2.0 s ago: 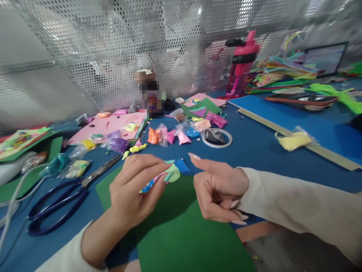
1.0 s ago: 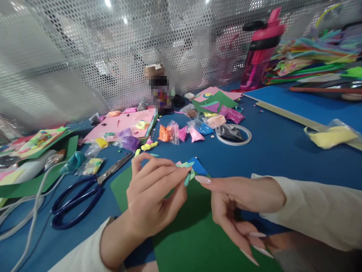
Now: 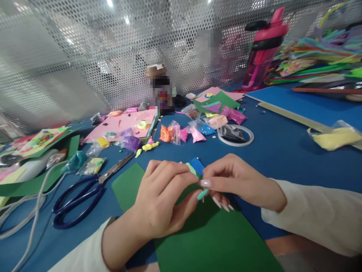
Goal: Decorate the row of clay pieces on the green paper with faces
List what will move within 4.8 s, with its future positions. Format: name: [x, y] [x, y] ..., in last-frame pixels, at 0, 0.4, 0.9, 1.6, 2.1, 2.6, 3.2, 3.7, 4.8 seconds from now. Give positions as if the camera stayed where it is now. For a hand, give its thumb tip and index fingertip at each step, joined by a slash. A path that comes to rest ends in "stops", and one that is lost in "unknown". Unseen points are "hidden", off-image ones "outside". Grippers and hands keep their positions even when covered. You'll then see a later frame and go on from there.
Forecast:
left hand: [196, 190]/[197, 182] [194, 195]/[197, 198] [195, 200]/[198, 205] [186, 176]/[190, 177] [176, 184]/[179, 190] [179, 171]/[183, 170] [182, 171]/[184, 172] [180, 170]/[186, 172] [194, 185]/[197, 185]
right hand: [197, 188]/[209, 198] [197, 188]/[208, 210] [197, 186]/[218, 211] [198, 168]/[205, 188] [199, 170]/[207, 191] [198, 169]/[203, 187] [197, 167]/[202, 184] [198, 167]/[202, 184] [191, 185]/[199, 200]

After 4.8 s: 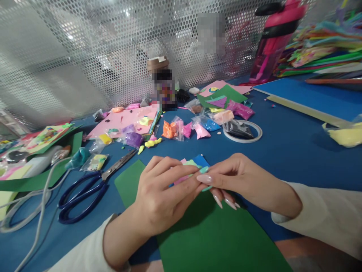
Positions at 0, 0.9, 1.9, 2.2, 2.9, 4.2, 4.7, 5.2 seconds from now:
left hand: [199, 184]/[201, 183] [195, 179]/[197, 178] [181, 171]/[183, 168] [179, 169]/[181, 169] [177, 167]/[180, 170] [180, 197]/[185, 175] [180, 197]/[184, 168] [183, 208]/[182, 172]
right hand: [196, 184]/[204, 199] [202, 165]/[216, 184] [200, 199]/[205, 204] [200, 207]/[208, 215] [202, 217]/[208, 225] unknown

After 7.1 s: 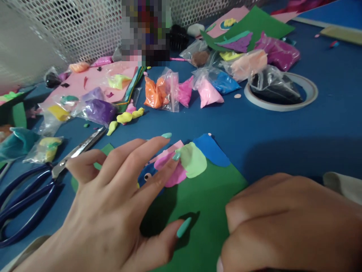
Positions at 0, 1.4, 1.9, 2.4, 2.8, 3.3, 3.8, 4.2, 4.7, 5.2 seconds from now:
yellow clay strip: [130, 116] [130, 116] [130, 116] [130, 116] [128, 114] [170, 130] [172, 122] hidden [181, 144] [184, 142]
right hand: outside [218, 135]/[227, 151] [202, 136]/[209, 143] [201, 99]/[183, 86] [195, 115]/[179, 103] [155, 160]/[166, 133] [168, 150]/[187, 129] unknown

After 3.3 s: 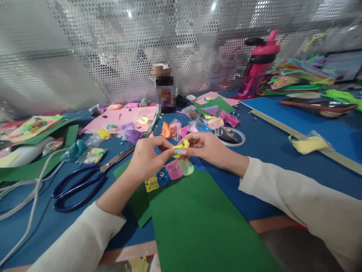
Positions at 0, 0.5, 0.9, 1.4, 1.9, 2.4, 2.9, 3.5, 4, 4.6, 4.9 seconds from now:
yellow clay strip: [182, 147] [183, 144] [189, 139] [185, 151] [187, 149] [200, 144] [204, 146] [210, 149] stops
left hand: [178, 148]/[174, 153] [173, 146]/[175, 143] [178, 157]/[187, 151] [179, 158]/[178, 156] [176, 151]/[178, 154] [155, 134]/[156, 135] [156, 133]/[157, 138] [165, 143]/[166, 140] [158, 138]/[161, 151] [169, 150]/[169, 151] [178, 156]/[183, 152]
right hand: [178, 154]/[180, 148] [182, 151]/[188, 147] [188, 139]/[185, 138] [185, 156]/[173, 135] [181, 156]/[183, 153] [199, 144]/[188, 139] [199, 139]/[192, 136] [198, 140]/[192, 139] [197, 142]/[191, 142] [196, 144]/[190, 145] [189, 152]/[188, 162]

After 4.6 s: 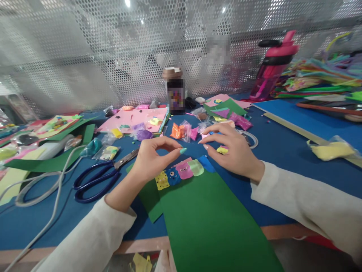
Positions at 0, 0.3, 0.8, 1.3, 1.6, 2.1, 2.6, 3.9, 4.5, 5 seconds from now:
left hand: [181, 150]/[181, 150] [190, 155]/[195, 152] [192, 160]/[202, 155] [189, 156]/[196, 152] [177, 144]/[183, 140] [174, 150]/[172, 150] [179, 159]/[173, 164] [193, 154]/[198, 152] [193, 157]/[200, 154] [192, 158]/[202, 154]
right hand: [208, 145]/[202, 145] [201, 152]/[200, 161] [200, 156]/[202, 167] [200, 154]/[202, 164] [220, 136]/[217, 141] [222, 148]/[223, 145] [225, 146]/[217, 143] [205, 148]/[208, 162] [204, 153]/[200, 159] [202, 156]/[194, 157]

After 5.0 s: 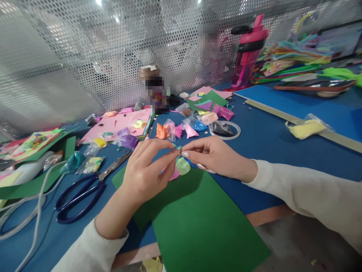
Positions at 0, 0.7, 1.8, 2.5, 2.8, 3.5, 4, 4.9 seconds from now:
left hand: [172, 159]/[180, 154] [155, 152]/[159, 154] [171, 157]/[174, 156] [168, 156]/[172, 153] [168, 155]/[170, 154] [175, 162]/[179, 161] [176, 162]/[177, 162] [183, 164]/[186, 162]
right hand: [181, 156]/[174, 158] [212, 139]/[209, 142] [200, 145]/[198, 145] [196, 153]/[195, 156] [196, 154]/[196, 157] [197, 160]/[193, 162] [198, 164]/[193, 166] [201, 165]/[187, 168]

